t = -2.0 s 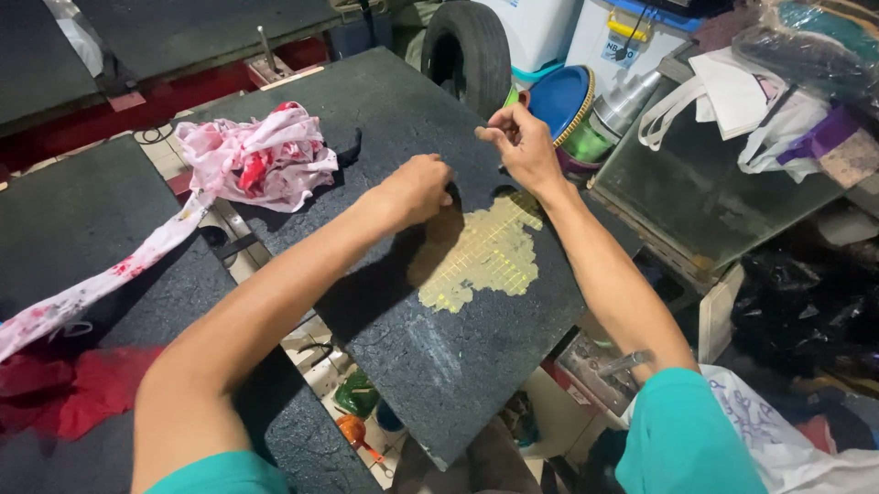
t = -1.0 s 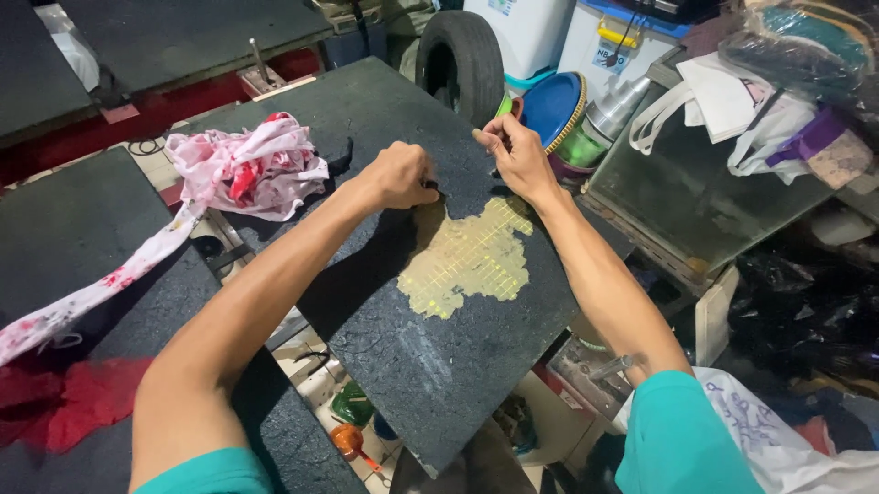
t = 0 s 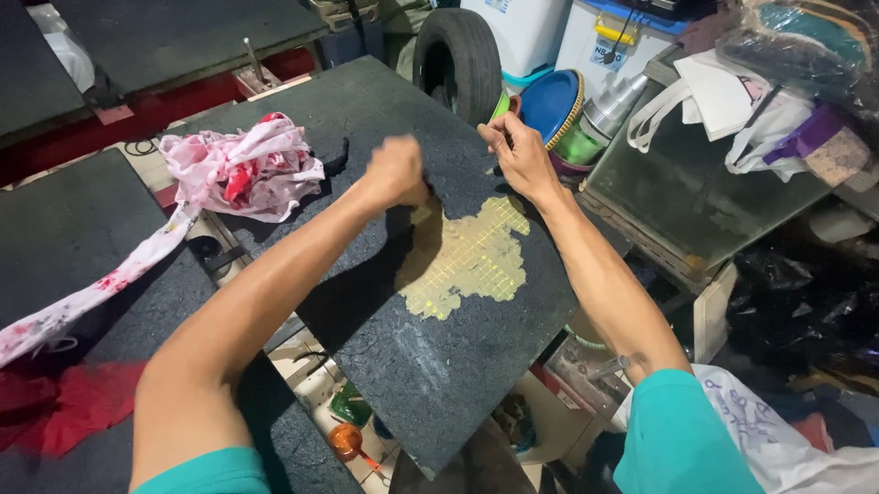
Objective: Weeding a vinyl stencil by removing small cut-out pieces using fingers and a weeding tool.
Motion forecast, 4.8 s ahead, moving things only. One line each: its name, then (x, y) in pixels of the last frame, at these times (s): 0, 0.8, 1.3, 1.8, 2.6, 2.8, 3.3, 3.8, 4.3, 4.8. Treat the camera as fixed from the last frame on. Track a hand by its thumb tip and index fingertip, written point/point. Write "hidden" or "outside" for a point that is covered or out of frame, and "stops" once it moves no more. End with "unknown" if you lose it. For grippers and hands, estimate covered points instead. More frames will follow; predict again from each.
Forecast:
left hand: (413, 172)/(411, 168) (424, 159)/(425, 145) (397, 149)/(406, 144) stops
right hand: (480, 127)/(485, 138) (447, 194)/(443, 188) (440, 213)/(441, 210) (441, 218)/(455, 221) (437, 222)/(453, 213) (442, 215)/(453, 218) (450, 205)/(463, 213) (447, 211)/(454, 214) (451, 187)/(463, 203) (450, 206)/(461, 207)

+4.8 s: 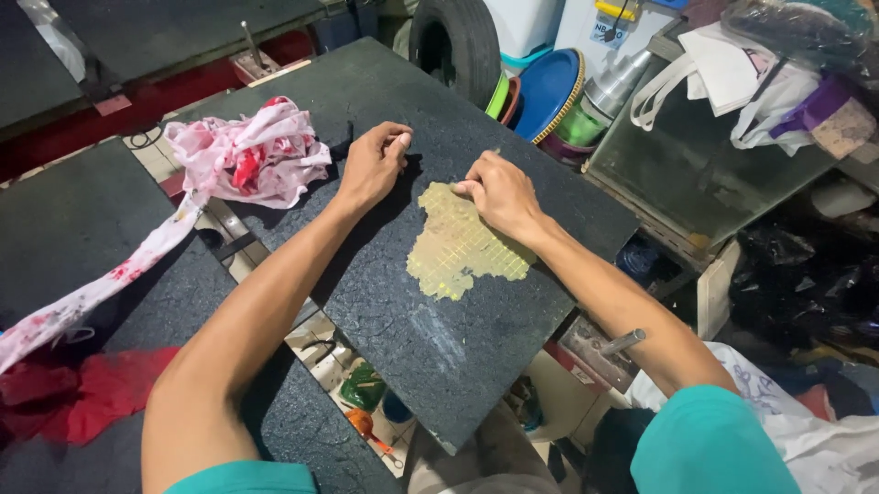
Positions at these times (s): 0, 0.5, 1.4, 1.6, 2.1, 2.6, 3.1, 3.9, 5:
left hand: (407, 135)/(412, 130) (411, 135)/(417, 127) (475, 196)/(469, 165) (467, 194)/(462, 170) (466, 193)/(462, 166) (459, 195)/(458, 169) (447, 154)/(455, 152) (477, 174)/(473, 164) (447, 184)/(463, 185)
right hand: (457, 186)/(469, 188) (456, 175)/(469, 181) (471, 155)/(475, 183) (467, 175)/(482, 197) (465, 209)/(465, 183) (467, 188)/(467, 173) (459, 192)/(460, 177) (469, 170)/(465, 166) (639, 346)/(603, 255)

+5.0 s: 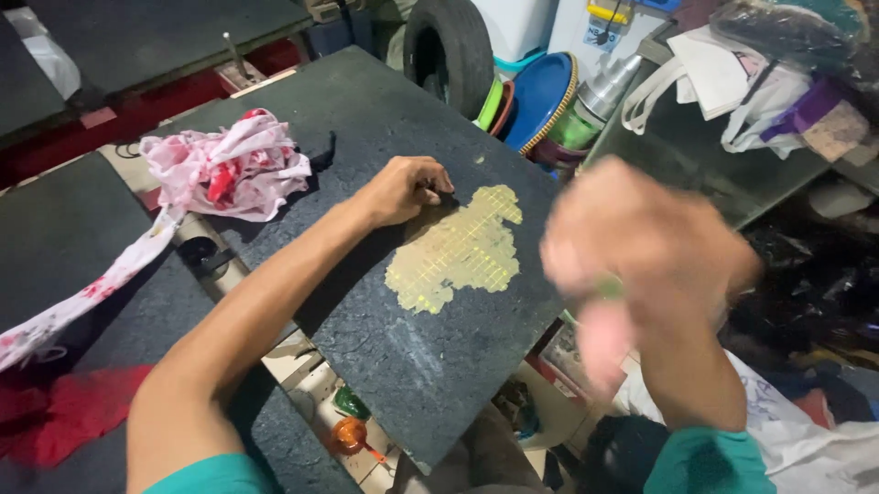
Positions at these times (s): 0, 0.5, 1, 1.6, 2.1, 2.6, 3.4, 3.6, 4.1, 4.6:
small black lump of peeled vinyl: (442, 196) (442, 192) (439, 193) (443, 186) (443, 183) (437, 173) (433, 165) (391, 149) (411, 145) (406, 142)
left hand: (430, 193)/(445, 193) (445, 198)/(440, 181) (440, 201)/(431, 186) (438, 197)/(435, 177) (438, 192)/(436, 175) (435, 178)/(433, 166) (418, 172)/(424, 161) (379, 152)/(390, 142) (412, 161)/(407, 134) (411, 157)/(417, 126)
right hand: (593, 373)/(557, 277) (676, 477)/(648, 468) (470, 182)/(468, 167) (461, 176)/(453, 171) (459, 177)/(454, 174) (456, 183)/(450, 177) (440, 174)/(439, 155) (423, 165)/(423, 145) (434, 167)/(434, 159) (444, 198)/(453, 197)

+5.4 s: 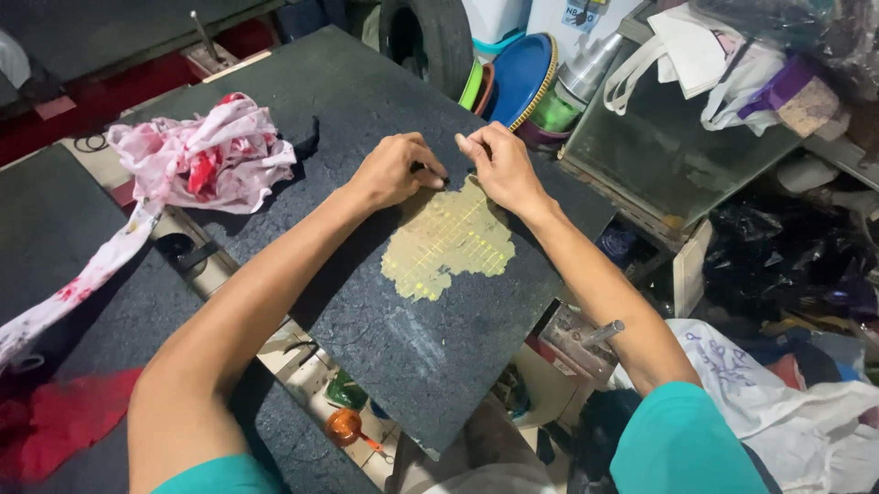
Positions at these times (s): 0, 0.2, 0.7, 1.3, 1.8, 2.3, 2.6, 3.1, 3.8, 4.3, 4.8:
small black lump of peeled vinyl: (441, 180) (447, 184) (449, 176) (420, 135) (407, 144) (433, 177) (440, 173) (434, 170) (366, 128) stops
left hand: (442, 177)/(445, 176) (443, 173)/(440, 180) (446, 172)/(437, 173) (435, 145)/(442, 128) (414, 166)/(430, 138) (431, 188)/(445, 169) (438, 182)/(444, 164) (410, 171)/(442, 147) (352, 131)/(367, 115) (358, 134)/(366, 115) (359, 137)/(368, 117)
right hand: (459, 143)/(467, 154) (465, 132)/(468, 144) (463, 170)/(461, 168) (458, 166)/(454, 162) (440, 173)/(446, 175) (449, 173)/(447, 179) (456, 163)/(460, 180) (428, 182)/(449, 179) (427, 178)/(442, 181) (435, 177)/(445, 170) (422, 172)/(442, 175)

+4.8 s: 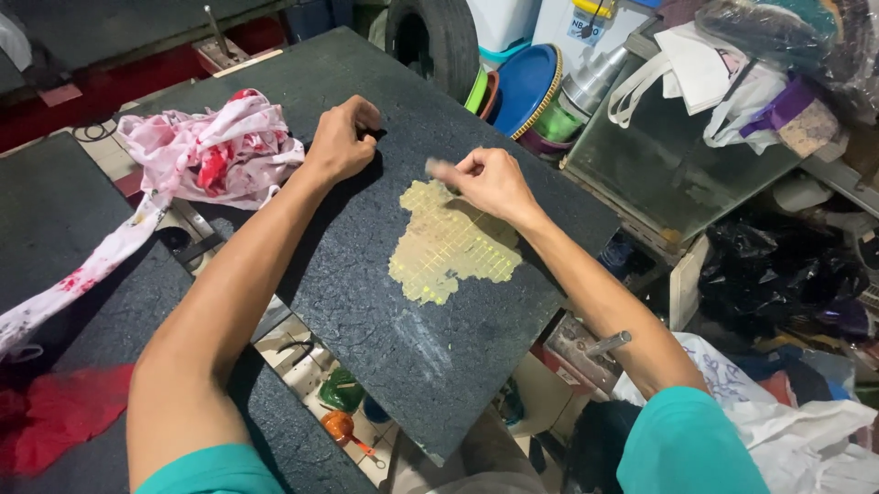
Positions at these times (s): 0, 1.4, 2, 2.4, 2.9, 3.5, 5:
small black lump of peeled vinyl: (375, 133) (375, 133) (375, 134) (376, 132) (376, 132) (450, 181) (416, 146)
left hand: (369, 138)/(379, 119) (369, 138)/(379, 119) (368, 137)/(379, 120) (370, 138)/(379, 120) (370, 137)/(379, 120) (450, 167)/(452, 160) (433, 151)/(436, 146)
right hand: (432, 176)/(451, 180) (447, 185)/(457, 178) (448, 182)/(460, 173) (446, 193)/(459, 191) (476, 170)/(498, 158) (514, 132)/(500, 126) (469, 189)/(472, 192)

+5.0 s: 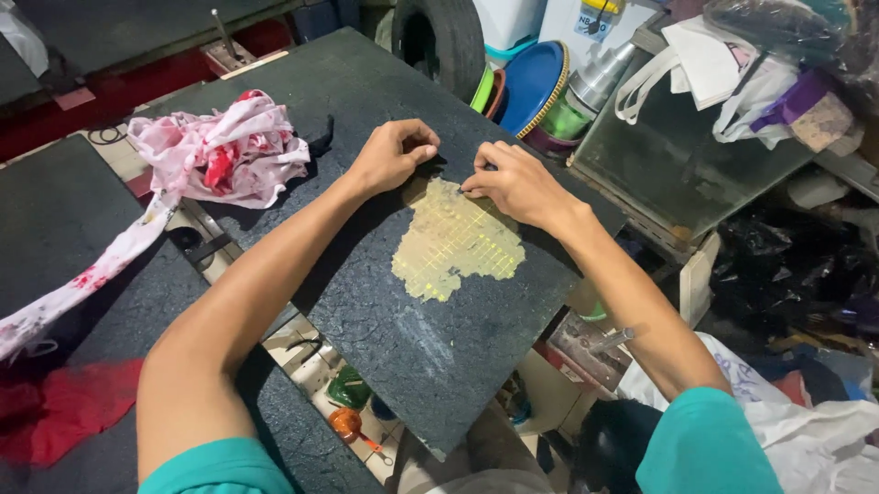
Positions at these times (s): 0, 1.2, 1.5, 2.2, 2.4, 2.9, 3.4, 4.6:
right hand: (469, 188)/(472, 191) (472, 188)/(467, 178) (464, 186)/(471, 189) (458, 191)/(462, 188) (460, 187)/(468, 188) (462, 190)/(460, 175) (455, 182)/(465, 187) (455, 175)/(463, 181)

